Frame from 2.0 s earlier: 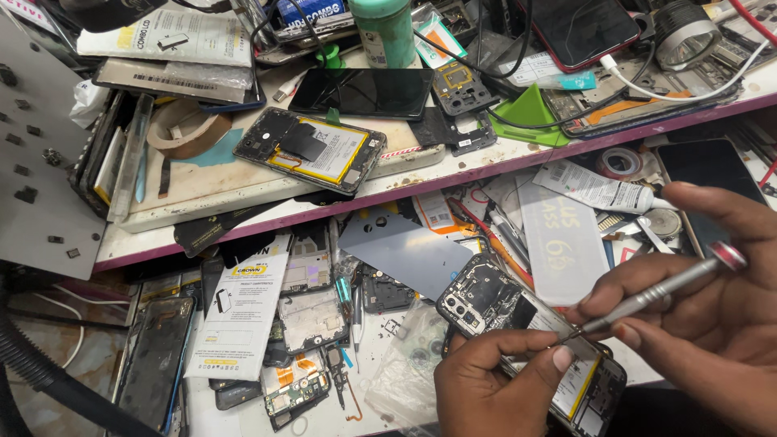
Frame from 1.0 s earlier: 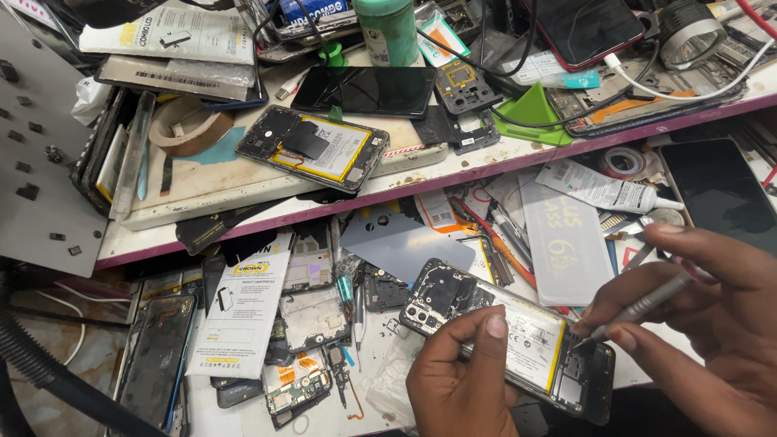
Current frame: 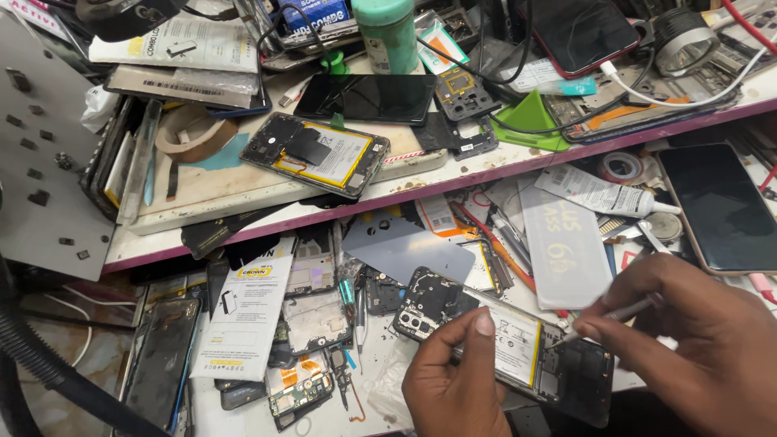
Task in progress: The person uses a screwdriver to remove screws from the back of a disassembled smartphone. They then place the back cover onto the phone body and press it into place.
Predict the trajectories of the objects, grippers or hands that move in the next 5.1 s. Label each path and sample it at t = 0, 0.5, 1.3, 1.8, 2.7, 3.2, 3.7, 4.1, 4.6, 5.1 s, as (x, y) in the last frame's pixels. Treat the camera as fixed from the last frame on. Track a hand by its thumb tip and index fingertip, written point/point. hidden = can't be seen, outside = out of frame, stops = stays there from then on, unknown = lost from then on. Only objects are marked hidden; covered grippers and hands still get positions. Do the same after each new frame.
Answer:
opened smartphone body with exposed battery: (482, 335) (474, 340) (500, 349) (507, 334) (505, 328) (490, 311) (497, 316) (496, 325) (501, 327) (493, 328)
silver precision screwdriver with red cap: (619, 316) (612, 315) (661, 322) (647, 299) (637, 302) (661, 271) (633, 282) (652, 285) (662, 284) (652, 288)
left hand: (483, 322)/(486, 318) (484, 327)/(481, 324) (528, 353)/(508, 334) (549, 353)/(532, 337) (559, 351)/(526, 322) (514, 327)/(481, 280) (521, 332)/(488, 284) (522, 339)/(483, 285) (531, 347)/(482, 282) (525, 349)/(475, 284)
right hand: (588, 331)/(600, 308) (579, 339)/(586, 301) (641, 344)/(664, 272) (632, 301)/(672, 239) (627, 307)/(647, 254) (633, 275)/(639, 261) (624, 293)/(652, 224) (626, 294)/(651, 267) (645, 295)/(665, 266) (639, 299)/(652, 266)

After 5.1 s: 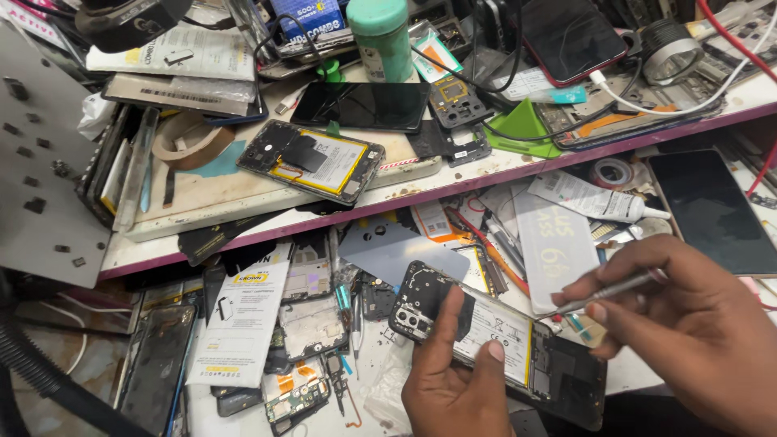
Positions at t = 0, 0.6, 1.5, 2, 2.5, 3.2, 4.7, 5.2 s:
opened smartphone body with exposed battery: (471, 330) (492, 316) (298, 340) (300, 337) (308, 341) (497, 312) (497, 286) (498, 289)
silver precision screwdriver with red cap: (605, 295) (665, 272) (472, 328) (442, 339) (472, 331) (578, 271) (595, 246) (585, 247)
left hand: (498, 348)/(455, 291) (518, 334)/(461, 280) (315, 347)/(291, 322) (314, 345)/(291, 316) (327, 349)/(301, 320) (511, 313)/(507, 296) (513, 290)/(502, 281) (511, 293)/(502, 284)
right hand: (593, 304)/(605, 276) (649, 289)/(656, 244) (468, 341)/(465, 304) (443, 355)/(439, 324) (475, 341)/(476, 304) (593, 263)/(600, 225) (606, 238)/(617, 198) (586, 243)/(601, 201)

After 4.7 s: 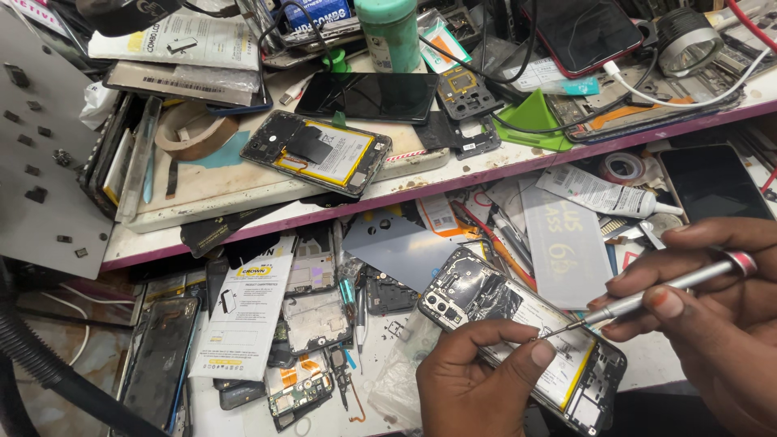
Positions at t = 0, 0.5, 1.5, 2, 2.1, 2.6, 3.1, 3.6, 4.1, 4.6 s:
opened smartphone body with exposed battery: (523, 341) (524, 346) (478, 339) (470, 339) (476, 338) (498, 336) (528, 338) (534, 349) (534, 342) (487, 344)
silver precision screwdriver with red cap: (653, 295) (642, 298) (633, 325) (592, 344) (603, 345) (647, 337) (690, 337) (691, 345) (718, 342) (642, 353)
left hand: (544, 348)/(529, 333) (542, 353)/(529, 338) (480, 335)/(480, 323) (481, 331)/(474, 318) (487, 334)/(482, 319) (514, 333)/(510, 320) (549, 335)/(545, 324) (550, 342)/(546, 331) (541, 340)/(539, 329) (491, 336)/(491, 327)
right hand: (669, 287)/(685, 235) (644, 293)/(664, 239) (622, 324)/(651, 254) (588, 363)/(585, 302) (598, 364)/(599, 313) (626, 360)/(634, 322) (665, 356)/(674, 324) (672, 369)/(681, 331) (673, 367)/(682, 307) (631, 382)/(652, 310)

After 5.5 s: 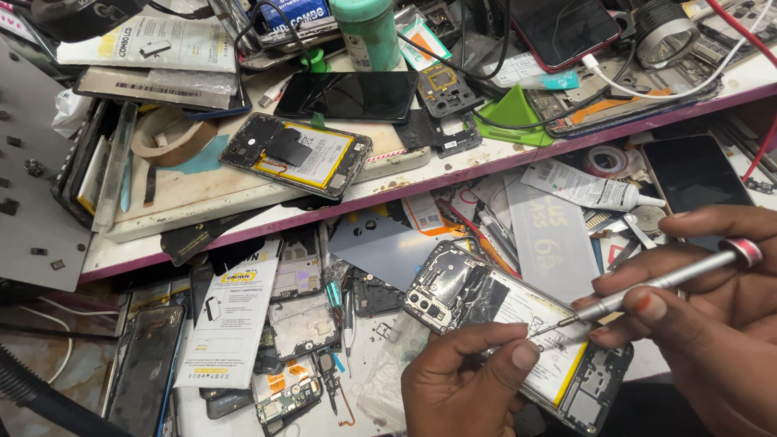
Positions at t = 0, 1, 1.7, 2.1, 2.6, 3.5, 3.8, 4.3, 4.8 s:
opened smartphone body with exposed battery: (518, 336) (478, 331) (456, 343) (456, 345) (454, 361) (462, 338) (398, 329) (383, 341) (437, 341)
silver precision screwdriver with red cap: (646, 289) (584, 286) (565, 302) (564, 303) (575, 316) (579, 297) (572, 298) (508, 335) (624, 324)
left hand: (528, 351)/(519, 341) (484, 341)/(479, 330) (464, 356)/(460, 342) (465, 357)/(464, 336) (464, 372)/(456, 346) (484, 358)/(463, 316) (413, 339)/(387, 294) (397, 364)/(370, 299) (464, 370)/(416, 304)
right hand: (648, 290)/(680, 226) (582, 290)/(618, 234) (563, 304)/(601, 242) (564, 304)/(599, 242) (575, 319)/(615, 249) (589, 304)/(635, 209) (572, 296)/(623, 197) (522, 353)/(530, 273) (619, 347)/(633, 308)

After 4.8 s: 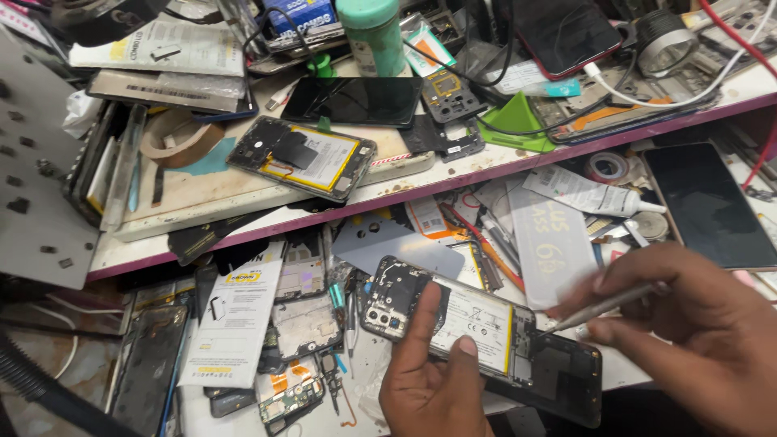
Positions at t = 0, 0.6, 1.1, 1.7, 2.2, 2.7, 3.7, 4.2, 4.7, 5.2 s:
opened smartphone body with exposed battery: (449, 322) (440, 331) (415, 330) (224, 372) (136, 425) (154, 417) (195, 413) (208, 409) (185, 402) (455, 349)
silver precision screwdriver with red cap: (603, 305) (607, 307) (598, 310) (497, 253) stops
black phone back cover: (559, 376) (559, 376) (559, 376) (559, 376) (559, 376) (559, 376) (559, 376) (559, 376) (490, 390) (563, 372)
SIM card tray: hidden hidden hidden (403, 324) (403, 324) (400, 329) (409, 330) (465, 307) (530, 275) (530, 275)
left hand: (472, 345)/(431, 291) (464, 354)/(416, 294) (437, 356)/(393, 299) (233, 391)/(211, 339) outside/(124, 384) (157, 432)/(139, 375) (192, 435)/(186, 379) (200, 431)/(198, 375) (180, 421)/(183, 369) (453, 348)/(497, 341)
right hand: (600, 324)/(611, 292) (595, 330)/(607, 290) (571, 329)/(591, 296) (414, 365)/(397, 331) (316, 436)/(311, 409) outside/(321, 419) (344, 435)/(344, 421) (395, 416)/(394, 394) (427, 384)/(430, 379) (571, 341)/(575, 333)

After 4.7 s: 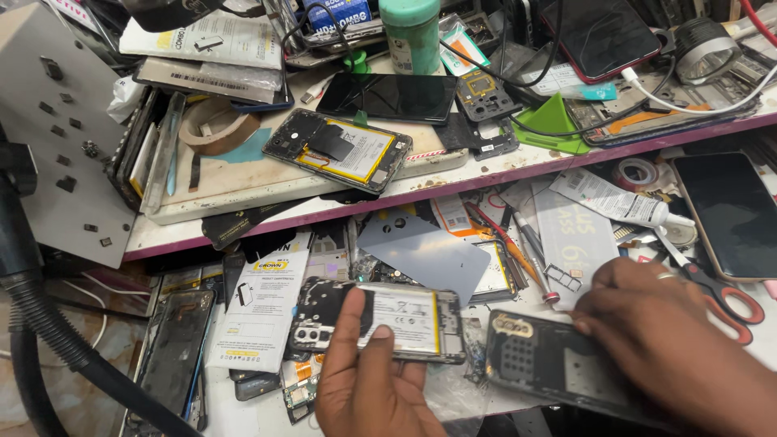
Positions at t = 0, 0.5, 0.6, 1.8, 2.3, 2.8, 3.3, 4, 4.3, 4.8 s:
opened smartphone body with exposed battery: (378, 319) (662, 273) (671, 260) (605, 234) (612, 255) (642, 239) (591, 248) (593, 269) (615, 273) (601, 270)
black phone back cover: (571, 367) (771, 313) (776, 304) (720, 275) (738, 309) (776, 295) (693, 295) (703, 324) (729, 328) (745, 331)
left hand: (383, 333)/(366, 293) (667, 269)/(702, 268) (693, 262)/(719, 261) (632, 253)/(656, 246) (653, 284)/(678, 281) (688, 269)/(708, 263) (635, 272)/(652, 274) (628, 290)/(651, 283) (653, 293)/(671, 288) (636, 287)/(670, 287)
right hand: (588, 324)/(585, 322) (761, 278)/(756, 274) (770, 269)/(770, 267) (722, 257)/(718, 237) (722, 276)/(732, 257) (752, 261)/(752, 239) (692, 263)/(674, 245) (682, 283)/(670, 258) (703, 277)/(689, 262) (763, 313)/(746, 316)

